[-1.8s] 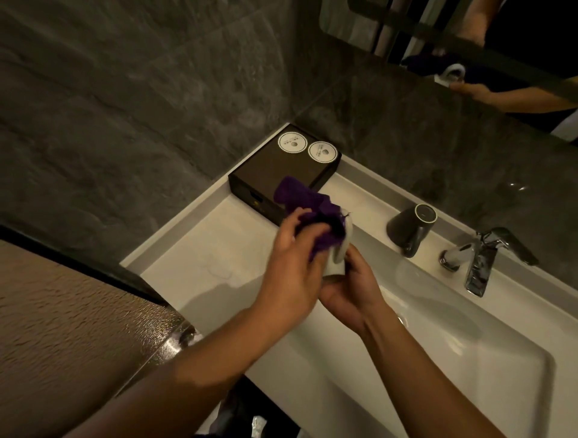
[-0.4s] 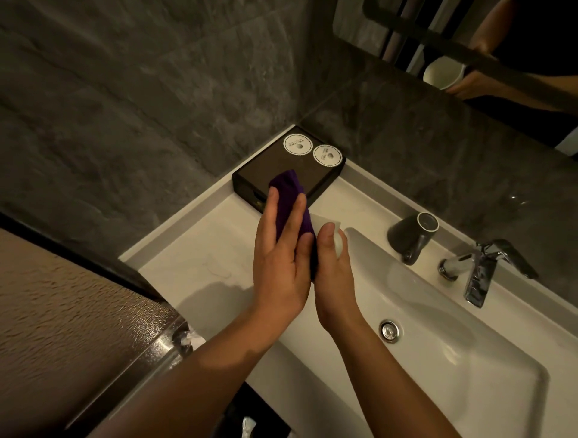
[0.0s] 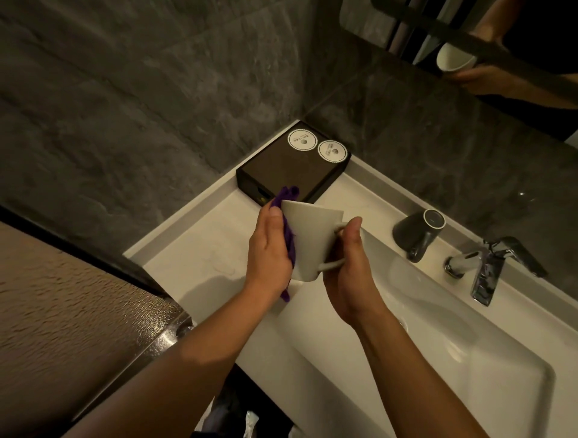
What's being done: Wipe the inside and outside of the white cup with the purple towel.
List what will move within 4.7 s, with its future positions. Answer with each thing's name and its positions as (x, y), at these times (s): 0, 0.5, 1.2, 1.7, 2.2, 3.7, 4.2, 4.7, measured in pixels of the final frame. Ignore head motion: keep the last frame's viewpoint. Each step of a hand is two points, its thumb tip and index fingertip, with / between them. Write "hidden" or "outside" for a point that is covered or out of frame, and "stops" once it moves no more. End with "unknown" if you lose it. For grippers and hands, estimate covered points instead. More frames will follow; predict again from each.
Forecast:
white cup: (312, 239) (310, 215) (310, 217) (318, 230) (314, 231) (348, 232) (355, 218) (361, 198)
purple towel: (286, 233) (280, 203) (278, 203) (299, 220) (282, 220) (305, 217) (315, 214) (318, 242)
left hand: (273, 209)/(287, 196) (302, 208)/(268, 181) (297, 210)/(273, 187) (286, 199)/(299, 186) (284, 184)/(290, 191) (303, 198)/(301, 197) (299, 182)/(312, 187) (315, 215)/(318, 220)
right hand: (348, 224)/(319, 219) (343, 204)/(343, 190) (346, 199)/(330, 193) (336, 211)/(315, 201) (331, 206)/(318, 199) (334, 228)/(365, 215) (330, 225)/(370, 208) (332, 208)/(379, 191)

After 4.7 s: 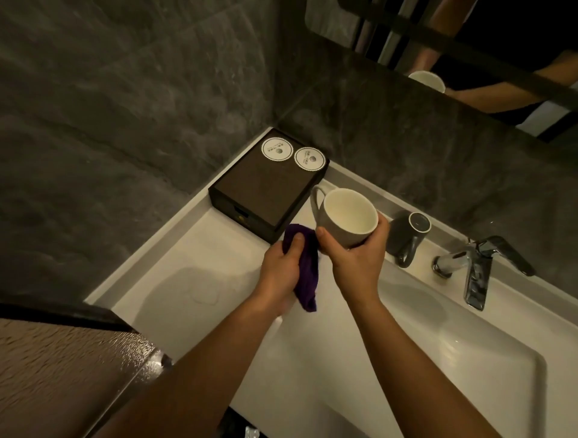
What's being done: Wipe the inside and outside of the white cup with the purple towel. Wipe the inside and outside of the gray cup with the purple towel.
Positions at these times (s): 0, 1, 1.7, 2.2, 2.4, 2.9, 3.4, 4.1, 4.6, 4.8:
white cup: (347, 218) (343, 198) stops
gray cup: (407, 235) (407, 235) (404, 232) (387, 254) (374, 259) (332, 270) (308, 274) (327, 287) (338, 289) (335, 287)
purple towel: (304, 262) (289, 258) (289, 254) (289, 266) (302, 276) (309, 282) (287, 286) (313, 263) (310, 276) (312, 273)
left hand: (299, 234)/(302, 237) (288, 275)/(283, 244) (294, 270)/(284, 244) (287, 259)/(284, 242) (306, 260)/(301, 243) (320, 284)/(314, 252) (298, 273)/(294, 250) (326, 279)/(315, 231) (320, 279)/(325, 259) (328, 277)/(340, 259)
right hand: (317, 228)/(364, 204) (320, 209)/(358, 195) (409, 248)/(407, 254) (403, 273)/(395, 281) (396, 283)/(379, 291) (351, 299)/(352, 293) (333, 301)/(323, 294) (312, 323)/(325, 258) (316, 323)/(343, 259) (313, 321)/(338, 258)

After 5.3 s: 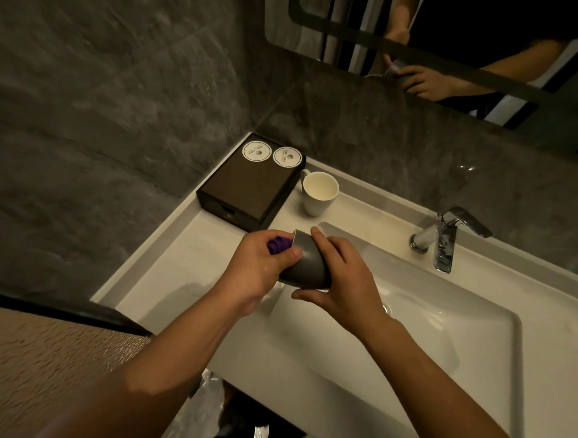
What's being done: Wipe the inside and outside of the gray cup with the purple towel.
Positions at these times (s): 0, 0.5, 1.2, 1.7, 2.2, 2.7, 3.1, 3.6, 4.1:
gray cup: (307, 261) (320, 273) (310, 268) (312, 275) (308, 278) (304, 267) (311, 262) (299, 262) (313, 270)
purple towel: (279, 246) (282, 265) (274, 256) (280, 268) (275, 270) (268, 251) (285, 264) (263, 253) (275, 273)
left hand: (299, 248)/(296, 233) (299, 271)/(308, 249) (290, 257)/(291, 254) (293, 270)/(296, 261) (289, 272)/(294, 269) (281, 250)/(287, 249) (296, 263)/(301, 251) (278, 249)/(284, 245) (293, 279)/(301, 262)
right hand: (291, 293)/(313, 230) (324, 246)/(303, 280) (315, 253)/(319, 252) (340, 243)/(308, 260) (315, 265)/(306, 271) (307, 276)/(314, 244) (330, 236)/(303, 267) (303, 262)/(312, 242) (315, 251)/(299, 267)

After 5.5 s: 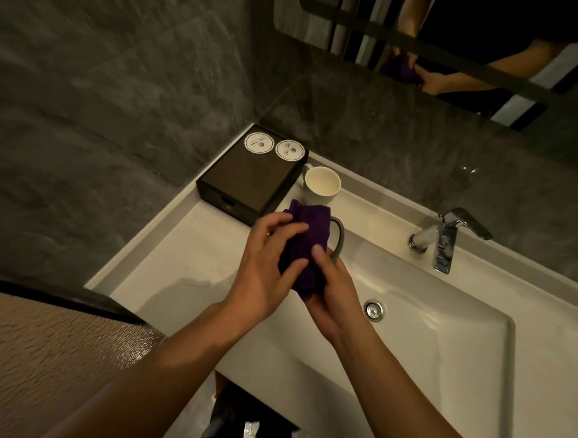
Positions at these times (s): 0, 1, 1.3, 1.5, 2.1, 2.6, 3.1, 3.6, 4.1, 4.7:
gray cup: (312, 251) (278, 244) (281, 237) (277, 239) (270, 236) (231, 218) (215, 236) (247, 234) (256, 244) (259, 237)
purple towel: (306, 242) (299, 237) (303, 238) (299, 236) (304, 201) (277, 182) (247, 203) (270, 258) (274, 230) (280, 222)
left hand: (306, 258)/(305, 224) (296, 237)/(287, 222) (278, 222)/(291, 215) (285, 219)/(283, 213) (267, 211)/(271, 208) (232, 186)/(226, 183) (214, 207)/(200, 206) (233, 210)/(253, 209) (232, 215)/(265, 210) (247, 218)/(268, 212)
right hand: (314, 246)/(305, 239) (312, 226)/(315, 198) (311, 245)/(317, 214) (305, 250)/(308, 220) (310, 196)/(312, 179) (270, 180)/(288, 153) (247, 198)/(245, 181) (288, 235)/(268, 196) (290, 242)/(283, 192) (290, 215)/(282, 184)

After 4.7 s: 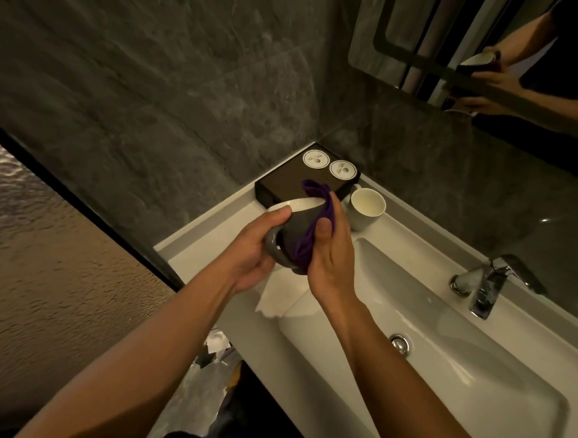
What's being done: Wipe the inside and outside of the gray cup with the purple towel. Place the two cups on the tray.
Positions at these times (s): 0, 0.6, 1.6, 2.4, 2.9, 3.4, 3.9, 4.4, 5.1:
gray cup: (295, 231) (294, 228) (297, 220) (328, 232) (346, 222) (339, 222) (340, 221) (340, 221) (341, 226)
purple towel: (316, 222) (319, 246) (324, 254) (341, 264) (358, 268) (395, 237) (399, 239) (405, 247) (405, 247)
left hand: (289, 213)/(308, 213) (300, 229)/(295, 200) (306, 229)/(294, 194) (328, 250)/(322, 221) (349, 242)/(338, 210) (343, 242)/(330, 213) (334, 246)/(316, 209) (263, 243)/(255, 222) (262, 242)/(252, 214)
right hand: (325, 215)/(325, 192) (334, 205)/(305, 210) (317, 215)/(298, 217) (350, 235)/(343, 236) (372, 252)/(362, 248) (399, 240)/(402, 231) (389, 245)/(401, 230) (313, 225)/(321, 239) (339, 249)/(336, 254)

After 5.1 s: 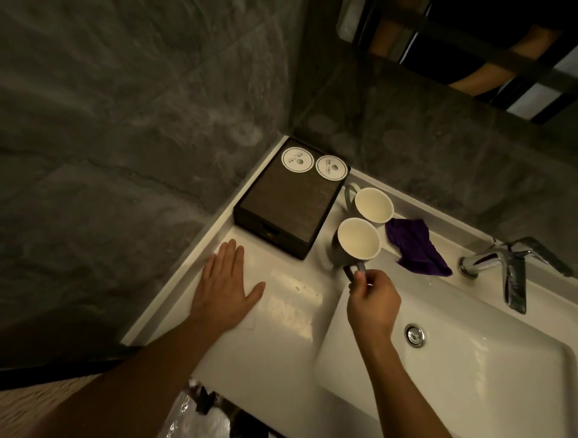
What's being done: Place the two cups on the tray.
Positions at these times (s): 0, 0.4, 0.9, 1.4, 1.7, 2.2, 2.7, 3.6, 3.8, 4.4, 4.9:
white cup: (372, 207) (372, 207) (372, 207) (372, 207) (372, 207) (367, 209) (362, 211) (355, 210) (362, 211) (369, 157) (348, 146)
gray cup: (355, 243) (341, 170) (308, 135) stops
right hand: (361, 272)/(358, 277) (347, 200)/(343, 208) (312, 154)/(312, 166) (310, 153)/(310, 164) (307, 152)/(308, 165) (347, 176)/(348, 181) (350, 220)/(374, 188) (376, 221)/(378, 224) (377, 227)/(382, 236) (375, 171)/(375, 185) (352, 157)/(352, 172)

